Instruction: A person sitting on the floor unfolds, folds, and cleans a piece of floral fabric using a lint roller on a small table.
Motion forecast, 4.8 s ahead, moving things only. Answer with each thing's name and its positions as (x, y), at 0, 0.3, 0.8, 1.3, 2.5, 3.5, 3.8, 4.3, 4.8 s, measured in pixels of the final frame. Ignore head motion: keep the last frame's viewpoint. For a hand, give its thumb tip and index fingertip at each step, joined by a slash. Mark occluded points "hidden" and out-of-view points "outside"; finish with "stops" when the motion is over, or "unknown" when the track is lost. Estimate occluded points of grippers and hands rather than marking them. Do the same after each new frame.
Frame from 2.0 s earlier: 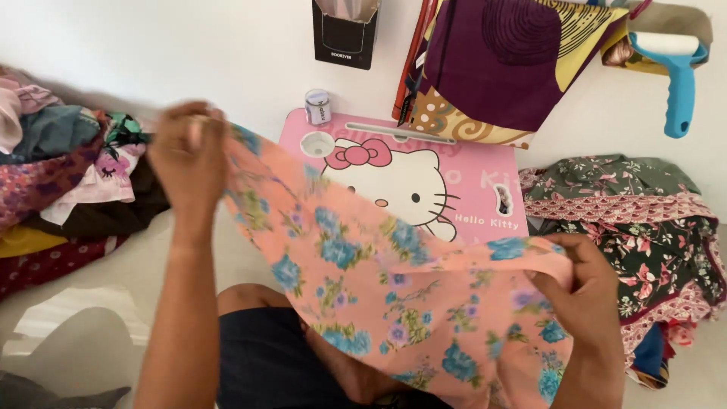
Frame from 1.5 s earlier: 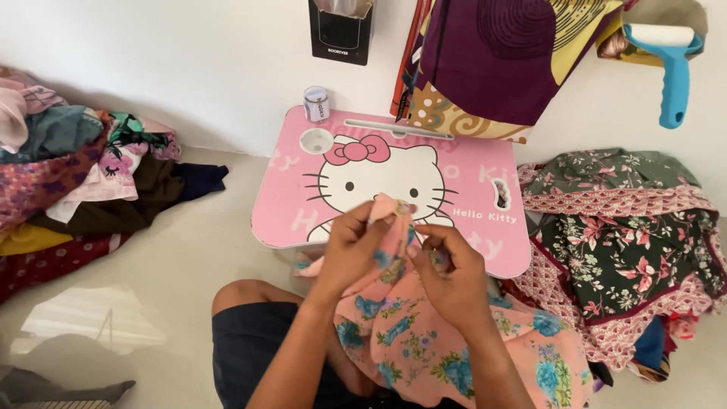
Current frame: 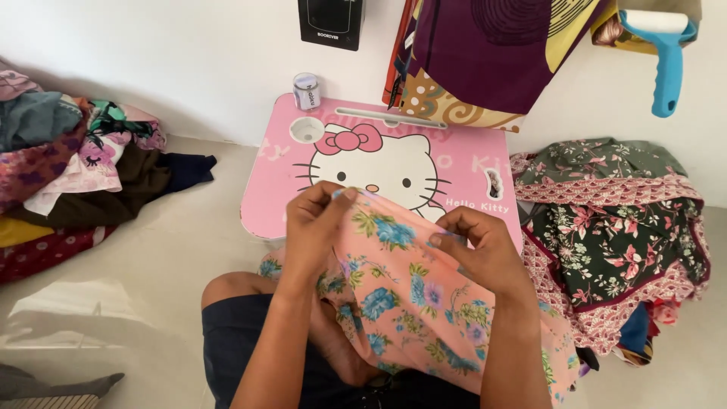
peach floral fabric: (415, 295) (398, 282) (405, 282) (401, 278) (415, 274) (425, 285) (428, 287) (437, 271) (455, 276)
left hand: (354, 193)/(352, 201) (279, 173)/(278, 186) (293, 210)/(298, 211) (262, 187)/(254, 204) (336, 171)/(354, 161) (446, 249)/(450, 223) (441, 245)/(439, 241) (429, 234)/(432, 209) (441, 251)/(451, 228)
right hand: (434, 240)/(434, 235) (450, 235)/(452, 226) (495, 213)/(507, 247) (477, 249)/(493, 279) (507, 228)/(497, 224) (465, 233)/(455, 217) (450, 258)/(461, 228) (446, 288)/(446, 281) (427, 312)/(430, 309)

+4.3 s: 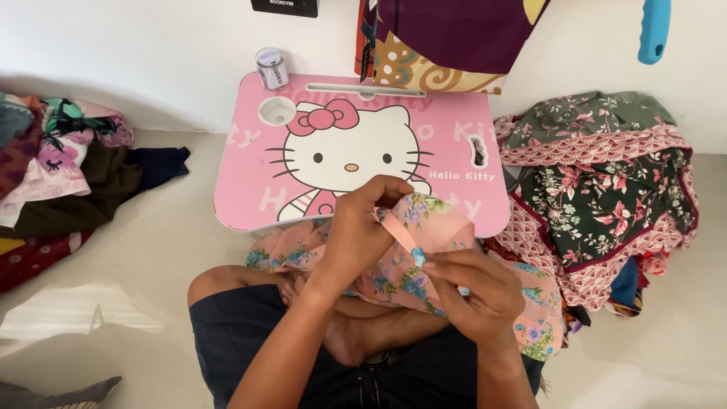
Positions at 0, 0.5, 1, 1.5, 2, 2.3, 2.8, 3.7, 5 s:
peach floral fabric: (420, 256) (438, 261) (428, 270) (417, 259) (403, 280) (436, 265) (432, 256) (400, 269) (408, 248)
left hand: (410, 217)/(411, 190) (422, 235)/(431, 210) (422, 241)/(408, 262) (410, 233)/(398, 232) (409, 218)/(395, 212) (396, 228)/(370, 220) (397, 237)/(365, 227) (373, 219)/(383, 217) (204, 221)/(197, 216)
right hand: (431, 271)/(430, 266) (411, 299)/(413, 297) (460, 212)/(452, 187) (452, 222)/(453, 206) (422, 244)/(405, 235) (365, 279)/(360, 274) (384, 274)/(375, 272) (423, 236)/(411, 224) (655, 195)/(640, 191)

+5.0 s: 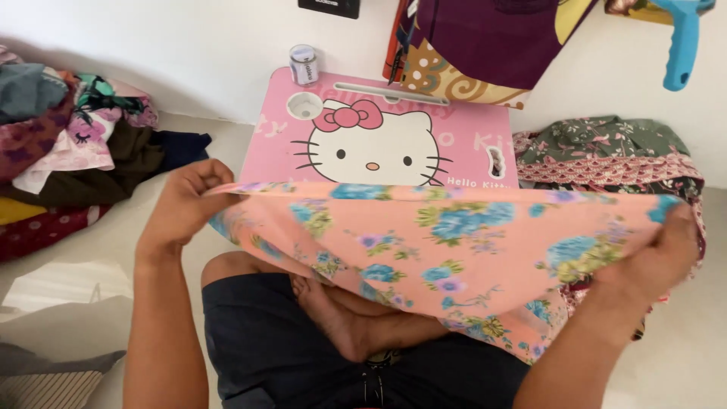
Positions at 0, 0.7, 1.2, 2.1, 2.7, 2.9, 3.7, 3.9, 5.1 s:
peach floral fabric: (432, 244) (386, 282) (430, 257) (397, 306) (413, 302) (416, 303) (417, 302) (417, 292) hidden
left hand: (235, 198)/(230, 193) (376, 240)/(384, 214) (310, 230)/(325, 214) (345, 188)/(369, 168) (401, 219)/(413, 186) (406, 228)/(419, 184) (401, 236)/(419, 181) (364, 245)/(382, 208) unknown
right hand: (680, 216)/(666, 211) (386, 246)/(384, 250) (544, 215)/(550, 201) (409, 276)/(403, 258) (420, 235)/(416, 227) (419, 224)/(419, 218) (424, 220)/(426, 215) (471, 209)/(472, 207) unknown

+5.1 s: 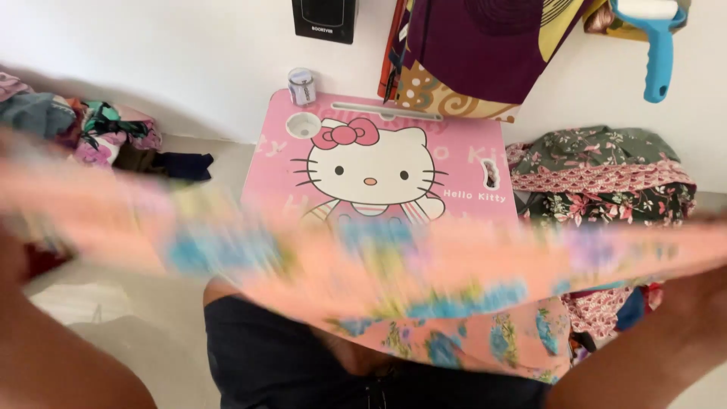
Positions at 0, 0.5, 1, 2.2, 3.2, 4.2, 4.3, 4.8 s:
peach floral fabric: hidden (369, 154) (383, 159) (392, 274) (378, 263) (328, 267) (327, 266) (298, 272)

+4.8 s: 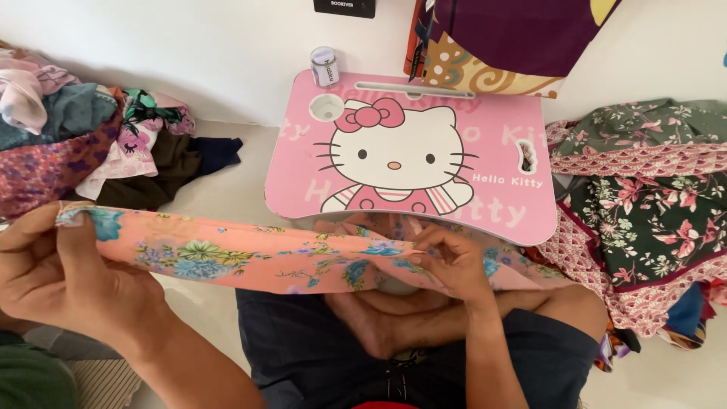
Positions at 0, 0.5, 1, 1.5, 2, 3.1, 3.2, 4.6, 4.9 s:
peach floral fabric: (318, 259) (319, 253) (395, 256) (401, 254) (399, 250) (385, 245) (386, 245) (407, 259) (407, 259)
left hand: (67, 219)/(61, 214) (61, 223)/(60, 215) (379, 258)/(394, 227) (392, 234)/(404, 226) (380, 233)/(394, 227) (333, 214)/(343, 206) (332, 213)/(341, 204) (399, 259)/(419, 226) (401, 238)/(412, 231)
right hand: (414, 261)/(419, 252) (454, 267)/(468, 256) (410, 247)/(417, 238) (408, 247)/(418, 243) (397, 254)/(403, 245) (447, 240)/(452, 234) (448, 238)/(454, 233) (415, 244)/(420, 236) (416, 236)/(418, 234)

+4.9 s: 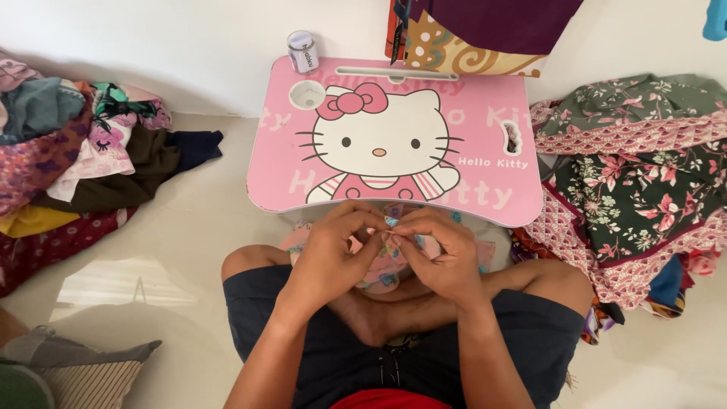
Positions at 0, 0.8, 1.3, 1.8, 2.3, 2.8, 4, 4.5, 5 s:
peach floral fabric: (386, 259) (367, 252) (359, 261) (351, 256) (354, 259) (351, 259) stops
left hand: (379, 237)/(391, 230) (334, 220)/(344, 211) (322, 226)/(327, 217) (324, 218)/(327, 209) (308, 213)/(312, 208) (316, 220)/(319, 211) (291, 218)/(294, 215) (287, 211)/(288, 212) (284, 199)/(283, 203)
right hand: (395, 235)/(396, 233) (386, 245)/(409, 227) (371, 243)/(371, 234) (357, 240)/(365, 227) (385, 236)/(379, 235) (373, 234)/(368, 234) (398, 234)/(396, 228) (401, 235)/(393, 228) (410, 232)/(412, 219)

